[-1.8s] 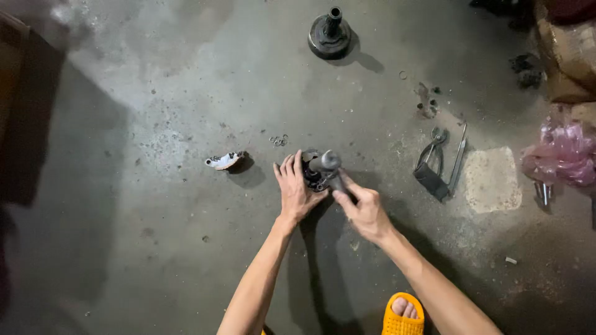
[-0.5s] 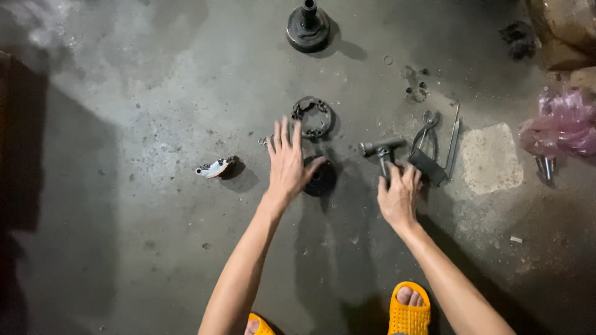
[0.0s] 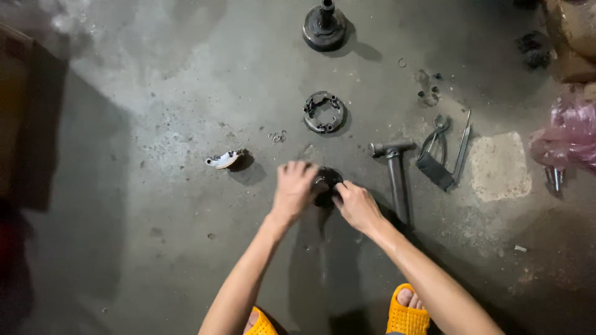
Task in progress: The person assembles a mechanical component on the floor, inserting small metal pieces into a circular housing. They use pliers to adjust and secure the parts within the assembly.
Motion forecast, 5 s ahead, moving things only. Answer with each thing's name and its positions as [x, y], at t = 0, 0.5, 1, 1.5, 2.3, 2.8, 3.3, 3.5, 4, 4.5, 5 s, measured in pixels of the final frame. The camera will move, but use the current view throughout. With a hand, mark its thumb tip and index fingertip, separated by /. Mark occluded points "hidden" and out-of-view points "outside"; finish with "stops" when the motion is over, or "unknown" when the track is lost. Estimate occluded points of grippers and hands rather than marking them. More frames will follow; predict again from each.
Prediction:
round black clutch base plate: [325, 186] [322, 190] [322, 191] [314, 178] [311, 183] [311, 180] [299, 188] [292, 193] [292, 193] [309, 178] [308, 174]
curved silver clutch shoe: [224, 159] [224, 159] [224, 159] [224, 159] [224, 159] [224, 159] [224, 159] [218, 179] [316, 196] [327, 191] [323, 184]
left hand: [318, 190]/[317, 169] [300, 188]/[297, 183] [304, 187]/[309, 173] [312, 180]/[311, 175] [310, 186]/[310, 178] [307, 185]/[310, 174] [290, 185]/[293, 179] [243, 187]/[231, 166] [331, 193]/[315, 190] [309, 186]/[305, 173] [311, 180]/[305, 171]
right hand: [336, 198]/[338, 191] [343, 204]/[342, 200] [334, 209]/[334, 198] [333, 197]/[326, 189] [332, 197]/[328, 184] [325, 185]/[327, 182] [329, 195]/[330, 187] [337, 201]/[337, 194] [336, 179]/[332, 178] [329, 195]/[326, 178] [325, 190]/[326, 174]

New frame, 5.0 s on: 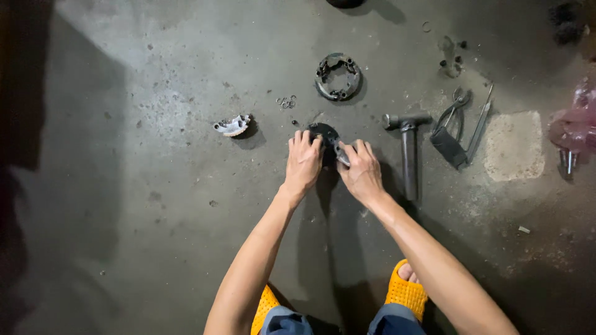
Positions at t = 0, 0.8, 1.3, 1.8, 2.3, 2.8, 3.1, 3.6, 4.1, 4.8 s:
metal pliers: [453, 113] [453, 113] [453, 113] [453, 113] [453, 113] [456, 125] [544, 81] [340, 162] [335, 166] [369, 157]
round black clutch base plate: [322, 143] [320, 145] [320, 145] [325, 149] [326, 160] stops
curved silver clutch shoe: [342, 154] [344, 160] [342, 161] [339, 154] [362, 132] [337, 152] [331, 158] [320, 167] stops
curved silver clutch shoe: [233, 125] [233, 125] [240, 127] [234, 137] stops
left hand: [324, 151]/[319, 140] [262, 149]/[256, 128] [242, 140]/[236, 128] [317, 152]/[323, 141] [346, 152]/[342, 139] [322, 156]/[321, 151] [316, 156]/[314, 144] [318, 158]/[317, 152] [319, 163]/[319, 155] [316, 167]/[315, 161]
right hand: [338, 161]/[341, 145] [344, 167]/[346, 151] [345, 166]/[343, 155] [336, 167]/[340, 148] [332, 136]/[344, 124] [460, 104]/[472, 111] [538, 74]/[540, 74] [354, 166]/[351, 174] [348, 169]/[359, 193] [377, 169]/[381, 188]

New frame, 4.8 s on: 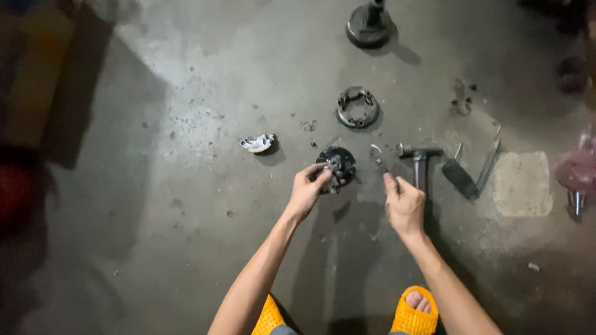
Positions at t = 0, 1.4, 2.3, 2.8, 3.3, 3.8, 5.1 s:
metal pliers: [382, 165] [399, 170] stops
round black clutch base plate: [338, 165] [338, 148] [334, 149] [332, 156] [336, 154] [335, 155] [336, 166]
curved silver clutch shoe: [333, 173] [353, 147] [346, 160] [340, 171] stops
curved silver clutch shoe: [258, 142] [258, 142] [333, 160] [364, 167] [357, 165] [352, 161] [352, 162]
curved silver clutch shoe: hidden hidden [261, 131] [261, 131] [261, 131] [261, 131] [301, 173]
left hand: [331, 171]/[330, 166] [339, 153]/[335, 144] [341, 167]/[333, 151] [332, 160]/[327, 155] [333, 158]/[333, 152] [329, 158]/[334, 152] [334, 169]/[328, 163]
right hand: [389, 177]/[391, 196] [353, 177]/[353, 154] [355, 159]/[345, 167] [359, 178]/[366, 164] [351, 172]/[354, 157] [348, 170]/[353, 156] [350, 169]/[349, 153]

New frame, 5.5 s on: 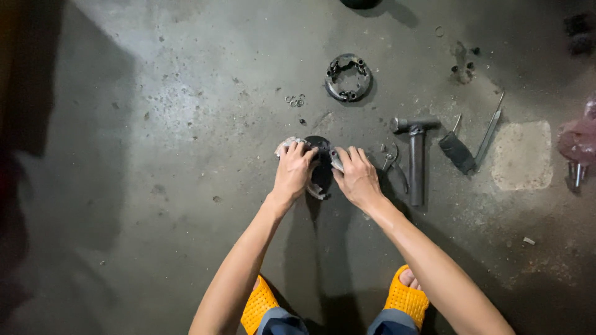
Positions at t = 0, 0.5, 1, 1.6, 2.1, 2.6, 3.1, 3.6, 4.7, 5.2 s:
round black clutch base plate: [318, 156] [317, 157] [319, 154] [318, 154] [320, 153] [324, 156] [311, 164] [278, 183] [313, 159] [310, 158]
curved silver clutch shoe: [316, 191] [316, 191] [325, 181] [336, 146] [334, 144] [344, 149] hidden hidden hidden hidden
curved silver clutch shoe: [336, 160] [344, 156] [319, 138] [307, 140] [307, 143] hidden hidden hidden hidden hidden
curved silver clutch shoe: [288, 145] [287, 146] [277, 158] [296, 162] [315, 169] [323, 173] hidden hidden [313, 174] [306, 170]
left hand: [314, 164]/[315, 151] [317, 163]/[317, 152] [322, 162]/[307, 138] [293, 162]/[281, 160] [312, 179]/[295, 136] [309, 184]/[333, 138] [279, 161]/[293, 160] [241, 175]/[275, 158] [310, 193]/[287, 155] [306, 185]/[287, 154]
right hand: [335, 170]/[336, 150] [349, 161]/[350, 135] [330, 192]/[337, 161] [347, 168]/[343, 142] [349, 163]/[344, 139] [369, 168]/[364, 147] [374, 171]/[370, 155] [369, 180]/[365, 163] [338, 152]/[336, 144] [331, 149]/[328, 145]

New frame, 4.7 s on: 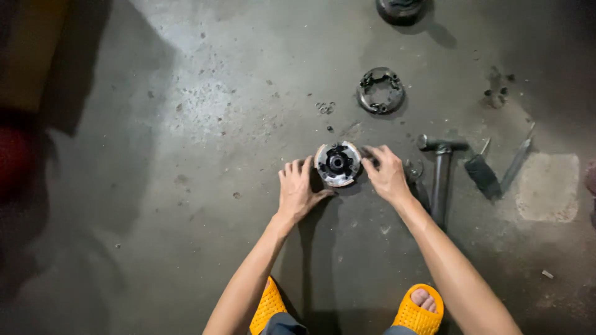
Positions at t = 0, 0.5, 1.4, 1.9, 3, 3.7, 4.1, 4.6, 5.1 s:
left hand: [330, 197]/[312, 157] [328, 189]/[313, 156] [343, 196]/[314, 150] [345, 184]/[321, 148] stops
right hand: [364, 160]/[362, 152] [358, 157]/[355, 152] [351, 142]/[356, 133] [367, 140]/[380, 136] [347, 154]/[348, 146] [349, 151]/[354, 150] [348, 149]/[354, 147] [351, 153]/[355, 151] [349, 153]/[351, 148]

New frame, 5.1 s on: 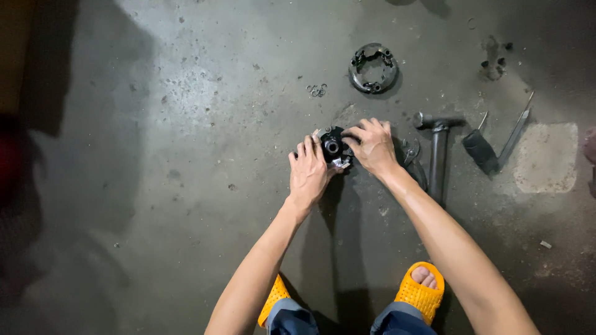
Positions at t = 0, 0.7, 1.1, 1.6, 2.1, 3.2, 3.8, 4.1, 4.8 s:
round black clutch base plate: [333, 147] [332, 148] [332, 147] [324, 141] [293, 126] stops
dark worn clutch shoe ring: [373, 68] [373, 68] [373, 68] [373, 68] [376, 76] [366, 166] [367, 164] [361, 161] [370, 151]
curved silver clutch shoe: [342, 163] [339, 163] [339, 164] [326, 159] [295, 142] stops
left hand: [338, 173]/[314, 136] [340, 172]/[313, 137] [342, 172]/[315, 135] [327, 171]/[307, 130] [298, 155]/[278, 111] [343, 163]/[357, 153] [349, 171]/[352, 156] [352, 163]/[348, 161] [363, 151]/[360, 155]
right hand: [344, 141]/[346, 135] [346, 139]/[353, 135] [359, 137]/[355, 114] [356, 131]/[354, 115] [358, 99]/[375, 50] [376, 169]/[373, 162] [377, 170]/[377, 154] [361, 161]/[363, 146] [371, 148]/[375, 137]

